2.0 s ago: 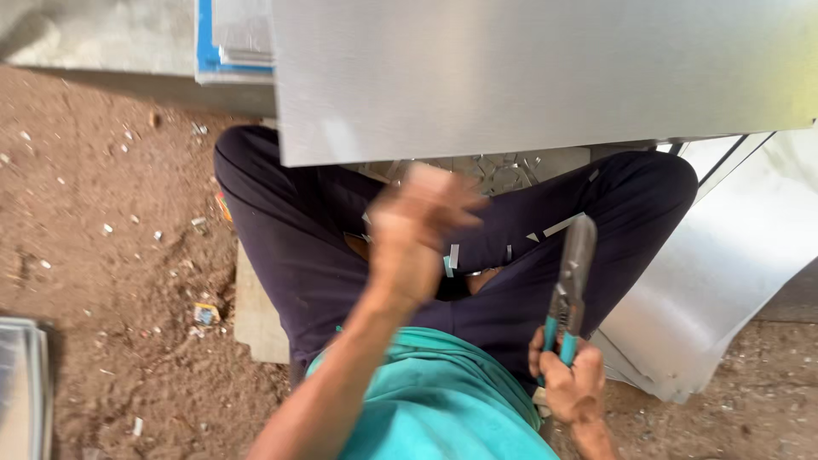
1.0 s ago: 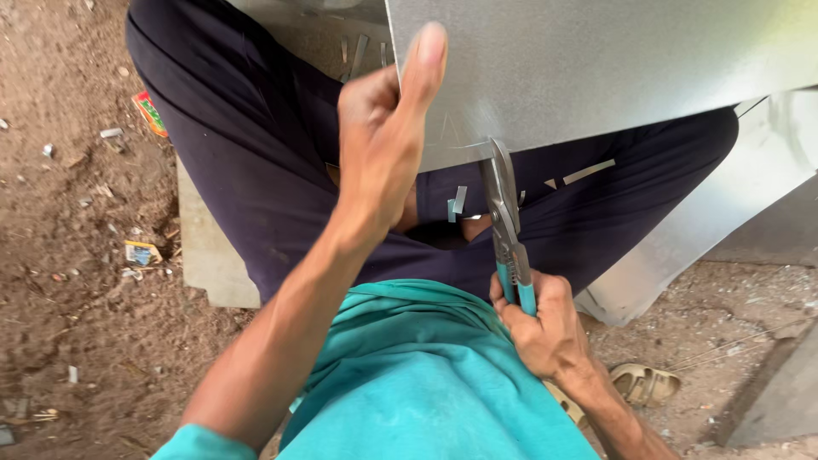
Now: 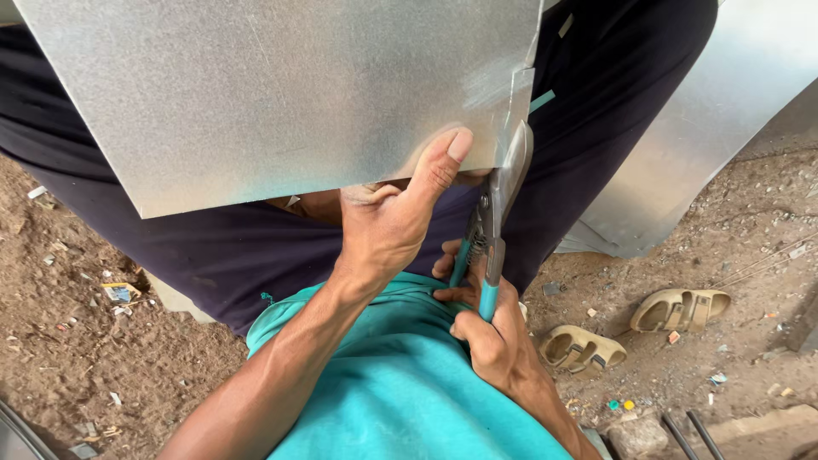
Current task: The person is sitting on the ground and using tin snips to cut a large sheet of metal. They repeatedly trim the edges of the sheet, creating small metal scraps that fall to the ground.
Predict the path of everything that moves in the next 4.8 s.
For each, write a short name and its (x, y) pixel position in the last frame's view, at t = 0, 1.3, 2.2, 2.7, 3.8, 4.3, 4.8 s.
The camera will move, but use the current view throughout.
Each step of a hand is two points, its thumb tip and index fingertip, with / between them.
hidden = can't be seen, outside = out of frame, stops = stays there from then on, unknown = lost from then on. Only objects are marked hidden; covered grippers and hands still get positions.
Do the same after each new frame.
tin snips with teal handles: (492, 233) (474, 228) (405, 190) (422, 199) (482, 241) (534, 246) (510, 223)
silver metal sheet: (294, 92) (290, 12) outside (345, 12) outside outside (321, 66)
left hand: (457, 153)/(453, 136) (218, 168)/(222, 153) (187, 174)/(172, 112) (299, 155)/(290, 111) (310, 180)/(318, 108) (343, 126)/(332, 72) (477, 156)/(497, 158)
right hand: (462, 325)/(445, 248) (490, 303)/(470, 270) (435, 274)/(427, 263) (428, 307)/(412, 249) (487, 313)/(471, 303) (500, 317)/(487, 277) (494, 302)/(478, 265)

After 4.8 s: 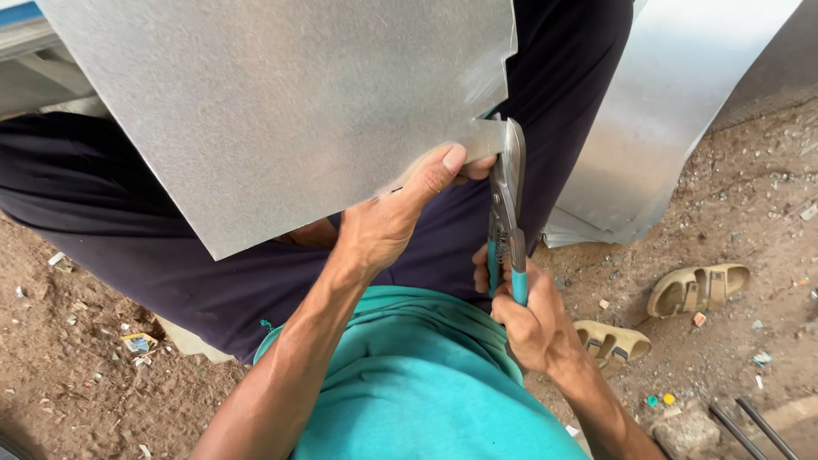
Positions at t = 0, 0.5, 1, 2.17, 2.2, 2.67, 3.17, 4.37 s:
tin snips with teal handles: (506, 220) (499, 234) (481, 264) (435, 284) (433, 276) (446, 227) (447, 229) (340, 206)
silver metal sheet: (294, 102) (312, 106) (341, 99) (423, 24) (429, 16) (792, 131) (655, 100) (655, 100)
silver metal sheet: outside outside outside outside outside outside outside (129, 53)
left hand: (452, 160)/(475, 158) (456, 167)/(465, 161) (253, 217)/(248, 194) (373, 197)/(365, 126) (411, 198)/(399, 131) (685, 270)/(674, 194) outside (167, 183)/(184, 170)
right hand: (502, 301)/(482, 267) (498, 312)/(482, 286) (501, 341)/(479, 301) (463, 336)/(455, 329) (461, 333)/(453, 326) (463, 293)/(460, 290) (464, 293)/(450, 291) (364, 287)/(352, 273)

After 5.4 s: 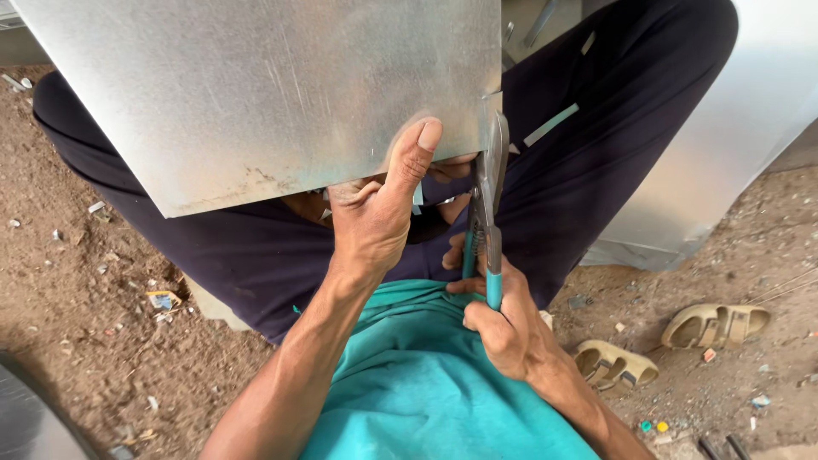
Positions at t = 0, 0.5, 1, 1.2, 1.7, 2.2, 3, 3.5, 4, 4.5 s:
tin snips with teal handles: (487, 217) (483, 212) (509, 215) (525, 212) (532, 216) (529, 202) (380, 230) (506, 209) (471, 270) (433, 247)
silver metal sheet: (288, 89) (279, 86) (175, 82) (163, 92) (388, 54) (368, 76) (85, 162) (213, 92) (298, 133) (377, 122)
left hand: (434, 139)/(436, 121) (416, 137)/(418, 119) (408, 125)/(394, 139) (380, 156)/(364, 142) (530, 134)/(521, 120) (519, 133)/(511, 145) (228, 254)/(166, 186) (342, 227)/(338, 176) (211, 212)/(203, 181) (314, 229)/(274, 228)
right hand: (473, 314)/(449, 249) (474, 275)/(467, 263) (503, 290)/(494, 282) (509, 289)/(494, 276) (502, 302)/(482, 271) (504, 287)/(485, 274) (437, 315)/(388, 257) (534, 279)/(522, 267) (501, 344)/(474, 300) (477, 329)/(463, 306)

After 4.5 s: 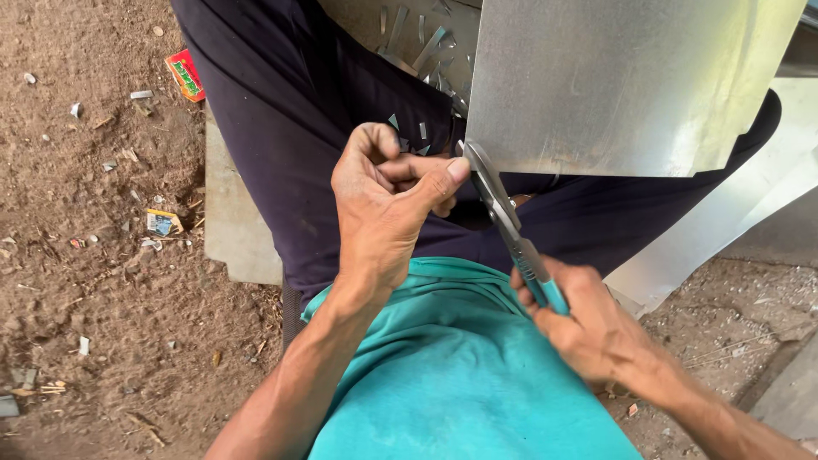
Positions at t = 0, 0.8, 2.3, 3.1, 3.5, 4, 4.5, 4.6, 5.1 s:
tin snips with teal handles: (511, 230) (516, 252) (541, 219) (530, 222) (524, 219) (572, 254) (603, 242) (603, 240) (544, 280)
silver metal sheet: (620, 83) outside outside (658, 45) (669, 45) (616, 23) (588, 29) (584, 34) (618, 43)
left hand: (455, 169)/(401, 157) (616, 141)/(604, 119) outside (520, 116)/(521, 106) (529, 122)/(513, 133) (593, 69)/(576, 96) (667, 162)/(646, 147) (667, 161)/(647, 146) (543, 61)/(512, 68)
right hand: (540, 315)/(522, 293) (507, 306)/(508, 297) (573, 269)/(573, 268) (517, 306)/(496, 276) (514, 292)/(499, 276) (543, 320)/(529, 284) (562, 306)/(550, 280) (565, 302)/(551, 284) (547, 338)/(524, 297)

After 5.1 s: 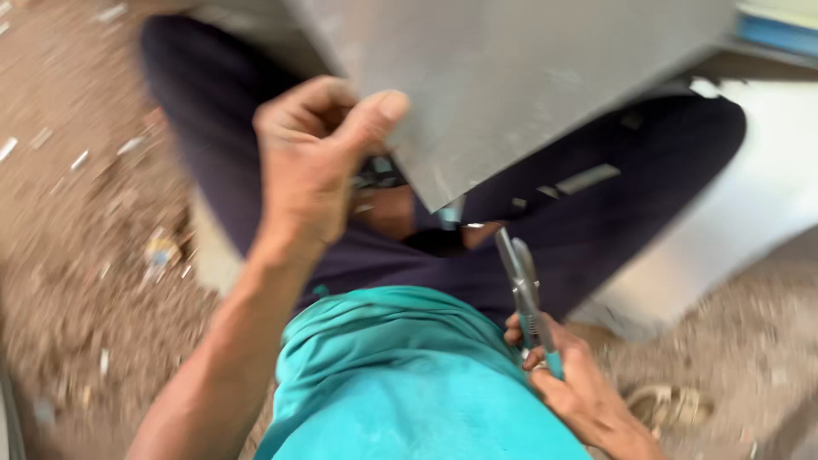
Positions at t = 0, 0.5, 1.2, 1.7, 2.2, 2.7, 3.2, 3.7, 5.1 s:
tin snips with teal handles: (527, 303) (470, 254) (481, 247) (478, 271) (527, 270) (568, 263) (591, 264) (572, 265) (537, 278)
silver metal sheet: (498, 77) (436, 60) (479, 60) (460, 76) (470, 36) (432, 7) (472, 70) (470, 68) (428, 72)
small metal strip: hidden (366, 170) (405, 184) (375, 199) hidden hidden hidden hidden hidden
left hand: (426, 106)/(407, 115) (373, 194)/(373, 192) (403, 221)/(402, 221) (382, 213)/(360, 193) (365, 146)/(379, 120) (562, 166)/(546, 139) (612, 203)/(593, 188) (614, 186)/(601, 171) (442, 225)/(429, 129)
right hand: (531, 365)/(509, 322) (486, 355)/(457, 278) (502, 332)/(481, 303) (507, 321)/(502, 316) (521, 339)/(509, 331) (531, 333)/(517, 295) (556, 333)/(542, 287) (539, 337)/(521, 301) (535, 351)/(517, 321)

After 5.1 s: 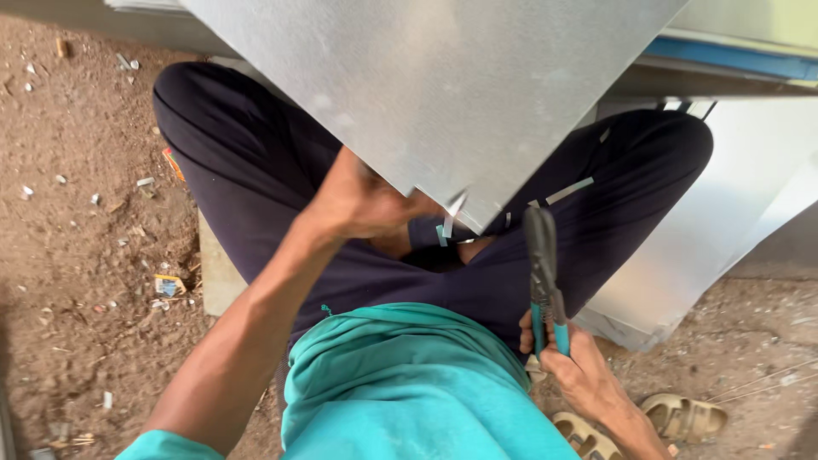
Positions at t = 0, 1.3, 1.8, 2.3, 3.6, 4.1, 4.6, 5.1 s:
tin snips with teal handles: (544, 284) (495, 246) (511, 268) (535, 271) (534, 317) (539, 275) (536, 268) (535, 237)
silver metal sheet: (441, 83) (476, 57) (424, 5) outside (699, 255) (706, 224) stops
silver metal sheet: (760, 23) (760, 23) (760, 23) (760, 23) (760, 23) (760, 23) outside outside
left hand: (455, 221)/(442, 135) (405, 190)/(366, 169) (379, 202)/(370, 188) (469, 188)/(452, 132) outside outside outside (315, 113)/(307, 105)
right hand: (545, 355)/(526, 328) (530, 322)/(505, 284) (553, 321)/(544, 321) (529, 324)/(523, 320) (535, 351)/(524, 346) (543, 334)/(527, 327) (539, 321)/(527, 320) (535, 309)/(517, 296)

